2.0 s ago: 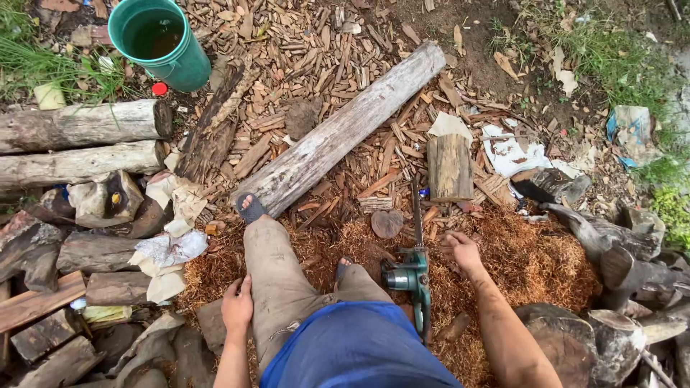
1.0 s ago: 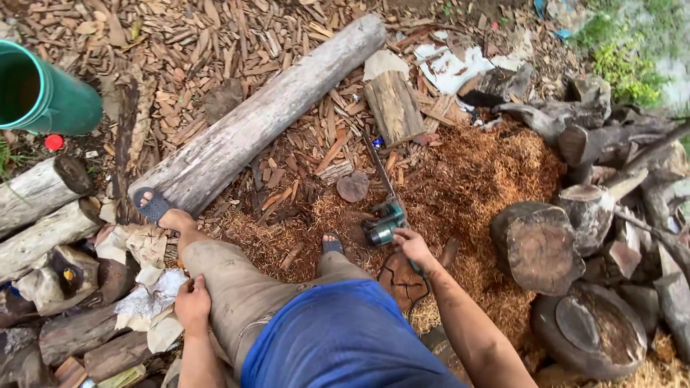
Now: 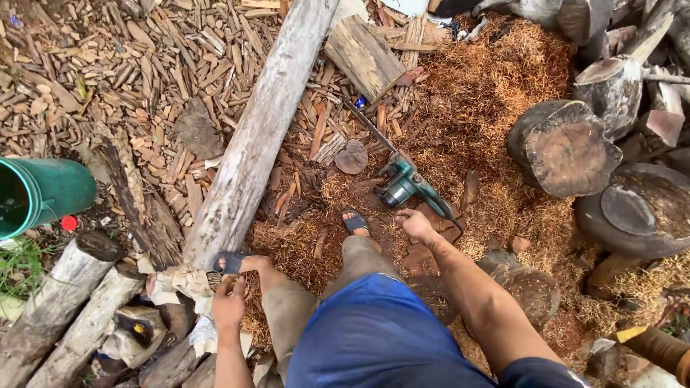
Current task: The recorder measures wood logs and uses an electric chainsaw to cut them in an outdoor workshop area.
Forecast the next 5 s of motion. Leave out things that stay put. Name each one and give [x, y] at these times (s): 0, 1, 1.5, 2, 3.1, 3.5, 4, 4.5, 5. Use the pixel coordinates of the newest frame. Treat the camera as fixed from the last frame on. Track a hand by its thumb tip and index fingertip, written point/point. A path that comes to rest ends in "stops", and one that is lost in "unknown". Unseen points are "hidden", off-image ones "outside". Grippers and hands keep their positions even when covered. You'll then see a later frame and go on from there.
round dark brown wood slab: [528, 293] [528, 293] [528, 293] [528, 293] [528, 293] [528, 293] [445, 176] [502, 199] [527, 173]
right hand: [395, 217]/[395, 214] [479, 223]/[476, 221] [487, 215]/[482, 211] [479, 223]/[475, 223] [513, 208]/[510, 207] [491, 187]/[492, 186] [502, 156]/[506, 156] [535, 168]/[536, 173] [537, 186]/[537, 193]

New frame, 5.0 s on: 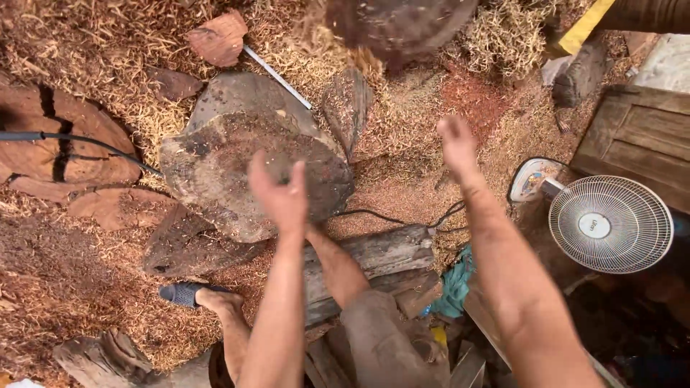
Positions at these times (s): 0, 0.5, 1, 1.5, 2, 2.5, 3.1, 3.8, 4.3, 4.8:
thick irregular grey stump block: [250, 162] [289, 160] [323, 81] [356, 36] [362, 31] [327, 46] [338, 50] [397, 45] [535, 343] [535, 343]
left hand: [301, 161]/[259, 152] [205, 190]/[194, 187] [201, 44]/[190, 66] [196, 54]/[195, 85] [240, 2]/[233, 12] [234, 141]/[239, 147] [252, 77]/[234, 84] [273, 82]/[262, 82] [300, 290]/[290, 285] unknown
right hand: [438, 118]/[443, 117] [387, 164]/[386, 160] [397, 158]/[384, 166] [421, 101]/[409, 108] [433, 98]/[422, 106] [410, 9]/[408, 13] [441, 81]/[441, 88] [338, 143]/[354, 102] [442, 209]/[446, 195] [405, 244]/[416, 227]

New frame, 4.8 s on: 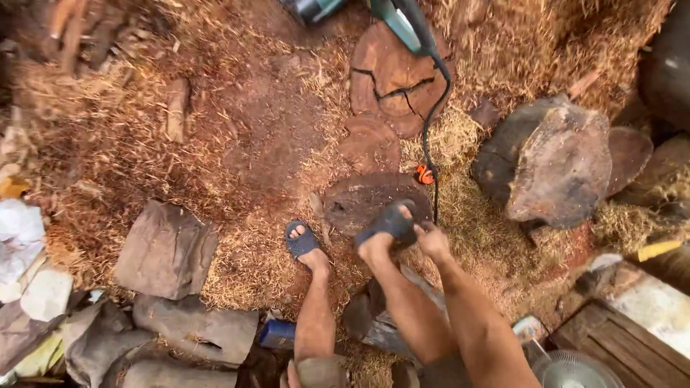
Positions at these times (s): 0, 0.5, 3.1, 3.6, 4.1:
orange and black tape measure: [425, 175] [444, 173] outside outside outside
right hand: [416, 225]/[423, 222] [432, 177]/[448, 180] unknown

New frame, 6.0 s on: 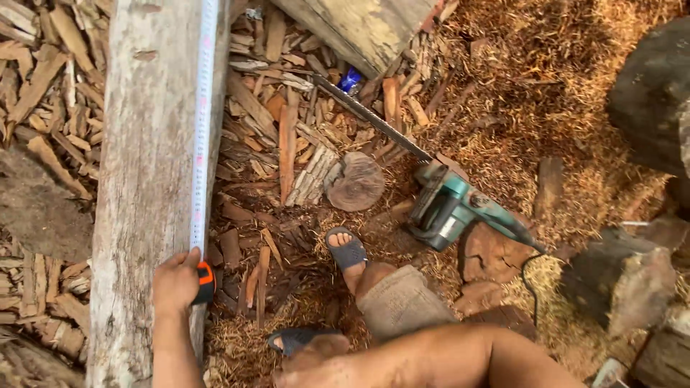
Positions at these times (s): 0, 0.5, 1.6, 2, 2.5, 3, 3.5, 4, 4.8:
orange and black tape measure: [203, 282] [122, 300] [13, 146] [92, 133] outside outside hidden hidden outside
left hand: [196, 254]/[196, 260] [100, 253]/[127, 264] [38, 107]/[35, 119] [107, 95]/[101, 120] outside outside outside outside outside
right hand: outside [352, 271]/[349, 266] [422, 80]/[417, 100] [442, 52]/[435, 66] outside outside outside outside outside

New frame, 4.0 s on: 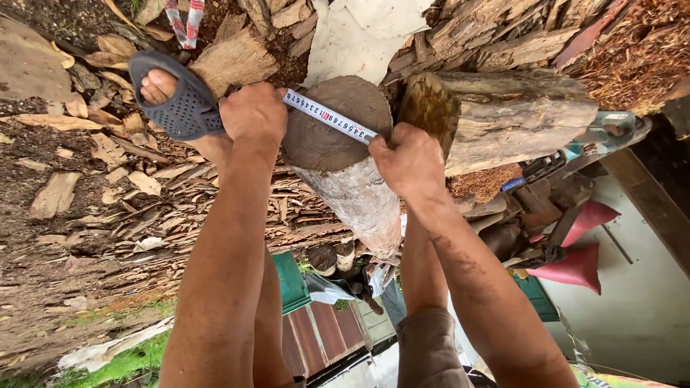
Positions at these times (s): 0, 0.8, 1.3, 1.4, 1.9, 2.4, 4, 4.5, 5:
orange and black tape measure: hidden [288, 165] [291, 197] [290, 197] [256, 198] [209, 221] [236, 221] [228, 204] [230, 205]
short thick yellowish log: [496, 119] [496, 119] [496, 119] [496, 119] [496, 119] [511, 151] hidden outside outside
flat tan wood scrap: [234, 63] [234, 63] [234, 63] [234, 63] [234, 63] [234, 63] [234, 63] [234, 63] [255, 29]
left hand: [284, 90]/[267, 108] [296, 117]/[279, 134] [297, 151]/[299, 176] [291, 152]/[293, 178] [257, 155]/[260, 179] [193, 174]/[211, 192] [173, 190]/[217, 188] [147, 183]/[203, 170] [148, 189]/[197, 172]
right hand: [378, 139]/[392, 151] [435, 137]/[452, 110] [442, 133]/[455, 104] [434, 131]/[454, 99] [340, 238]/[342, 187] [475, 166]/[491, 146] unknown

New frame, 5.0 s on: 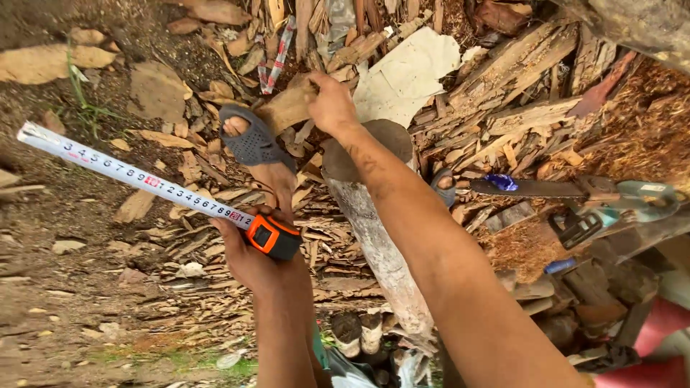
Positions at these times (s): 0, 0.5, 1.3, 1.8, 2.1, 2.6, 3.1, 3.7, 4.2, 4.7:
teal electric chainsaw: [604, 205] [604, 205] [604, 142] [629, 191] [667, 234] outside hidden outside outside outside
orange and black tape measure: [273, 237] [295, 246] [224, 314] [222, 301] [220, 293] [216, 276] [218, 303] [190, 265] stops
flat tan wood scrap: [289, 105] [492, 22] hidden hidden hidden hidden hidden hidden hidden hidden
left hand: [214, 227]/[246, 212] [266, 233]/[271, 213] [240, 282]/[186, 308] [246, 266]/[184, 281] [267, 281]/[219, 268] [228, 326]/[177, 299] [177, 355]/[145, 341] outside/[100, 275] [16, 178]/[106, 179] [63, 140]/[130, 177]
right hand: [298, 97]/[305, 70] [476, 43]/[490, 11] [562, 184]/[584, 165] [586, 200]/[587, 192] [620, 232]/[618, 229] [584, 270]/[550, 257] [99, 366]/[105, 336] [179, 315]/[176, 287] [224, 205]/[171, 106] [233, 122]/[224, 64]

